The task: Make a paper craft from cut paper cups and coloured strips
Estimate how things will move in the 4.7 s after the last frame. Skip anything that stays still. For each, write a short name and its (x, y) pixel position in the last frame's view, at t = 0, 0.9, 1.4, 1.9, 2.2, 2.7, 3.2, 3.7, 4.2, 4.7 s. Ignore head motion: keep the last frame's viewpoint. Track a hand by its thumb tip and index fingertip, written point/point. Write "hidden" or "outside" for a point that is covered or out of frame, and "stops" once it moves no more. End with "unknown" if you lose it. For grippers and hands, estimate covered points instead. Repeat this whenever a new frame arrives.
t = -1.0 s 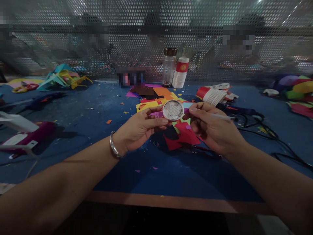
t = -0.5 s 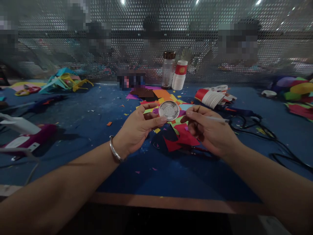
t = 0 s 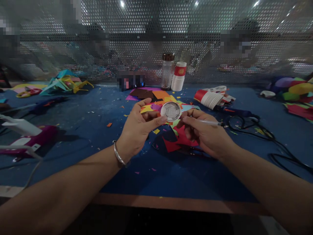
paper watch with white dial and purple strap: (170, 112) (179, 107) (222, 76) hidden hidden hidden hidden hidden hidden hidden
slim white pen: (204, 122) (212, 114) hidden hidden hidden (196, 133) (190, 126) stops
red and white paper cup: (180, 70) (180, 70) (180, 70) (180, 70) (180, 70) (180, 70) (180, 70) (178, 69) (183, 58) (167, 94)
left hand: (166, 118)/(150, 100) (160, 118)/(151, 104) (161, 117)/(151, 103) (156, 112)/(146, 99) (148, 108)/(144, 99) (158, 120)/(158, 119) (167, 134)/(170, 134) (172, 140)/(174, 143) (167, 137)/(170, 137) (167, 125)/(156, 96)
right hand: (180, 117)/(183, 119) (186, 111)/(190, 113) (224, 77)/(224, 77) (216, 71)/(217, 70) (204, 92)/(202, 91) (195, 122)/(185, 121) (185, 74)/(187, 69) (183, 63)/(184, 64) (188, 51)/(190, 51) (180, 98)/(173, 99)

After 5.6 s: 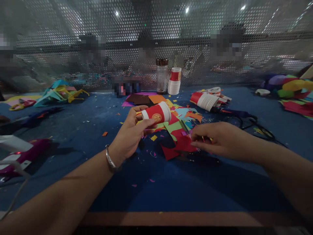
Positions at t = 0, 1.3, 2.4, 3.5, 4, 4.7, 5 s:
red and white paper cup: (156, 115) (172, 126) (172, 125) (168, 116) (167, 116) (175, 120) (176, 119)
dark-handled scissors: (200, 153) (196, 138) (194, 135) (184, 138) (182, 138) (184, 140) (179, 135)
left hand: (156, 119)/(147, 109) (167, 133)/(165, 120) (171, 132)/(164, 117) (170, 129)/(157, 118) (170, 131)/(155, 118) (175, 133)/(161, 122) (175, 134)/(160, 124)
right hand: (192, 144)/(195, 146) (196, 139)/(200, 141) (191, 133)/(198, 131) (177, 130)/(181, 141) (177, 131)/(182, 142) stops

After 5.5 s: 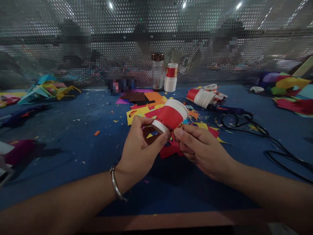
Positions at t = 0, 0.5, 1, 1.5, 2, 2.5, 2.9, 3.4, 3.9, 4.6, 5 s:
red and white paper cup: (170, 117) (172, 115) (173, 113) (173, 113) (174, 115) (173, 115) (173, 118) (167, 112) (166, 110) (173, 118) (172, 118)
dark-handled scissors: (174, 134) (175, 132) (174, 131) (175, 131) (174, 131) (175, 132) (183, 124) (175, 131) (176, 132) (176, 135) (175, 135)
left hand: (171, 132)/(155, 124) (170, 127)/(162, 117) (169, 124)/(167, 114) (169, 126)/(166, 112) (169, 124)/(169, 119) (169, 125)/(169, 118) (172, 129)/(166, 117) (167, 124)/(158, 110) (166, 123)/(152, 104) (172, 134)/(161, 118) (172, 134)/(161, 118)
right hand: (172, 128)/(178, 142) (174, 128)/(181, 141) (174, 128)/(180, 142) (175, 130)/(180, 144) (174, 128)/(180, 143) (175, 129)/(179, 143) (183, 122)/(187, 140) (174, 128)/(180, 143) (175, 126)/(179, 142) (174, 128)/(179, 144) (174, 129)/(178, 145)

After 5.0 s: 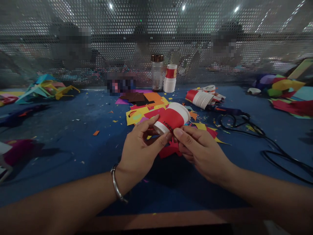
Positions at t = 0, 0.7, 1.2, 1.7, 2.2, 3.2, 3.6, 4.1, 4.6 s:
left hand: (172, 134)/(160, 119) (166, 122)/(165, 116) (168, 126)/(162, 112) (167, 126)/(158, 108) (171, 131)/(164, 113) (170, 134)/(162, 117) (170, 128)/(168, 122) (168, 128)/(160, 111) (171, 135)/(164, 115)

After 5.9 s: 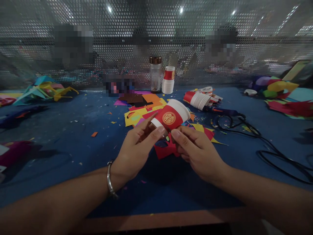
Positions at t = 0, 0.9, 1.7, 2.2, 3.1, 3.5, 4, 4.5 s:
left hand: (167, 127)/(168, 120) (170, 133)/(164, 111) (166, 127)/(165, 118) (166, 128)/(163, 116) (165, 124)/(166, 118) (165, 125)/(162, 113) (168, 128)/(165, 114) (167, 128)/(162, 113)

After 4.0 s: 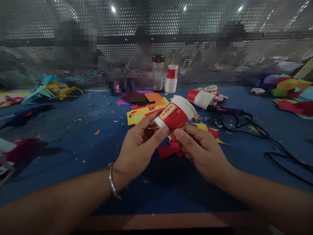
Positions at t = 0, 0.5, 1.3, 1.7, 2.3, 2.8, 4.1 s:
left hand: (170, 127)/(167, 113) (169, 128)/(165, 112) (167, 125)/(167, 114) (169, 127)/(168, 116) (167, 127)/(164, 113) (170, 131)/(165, 113) (170, 131)/(170, 121)

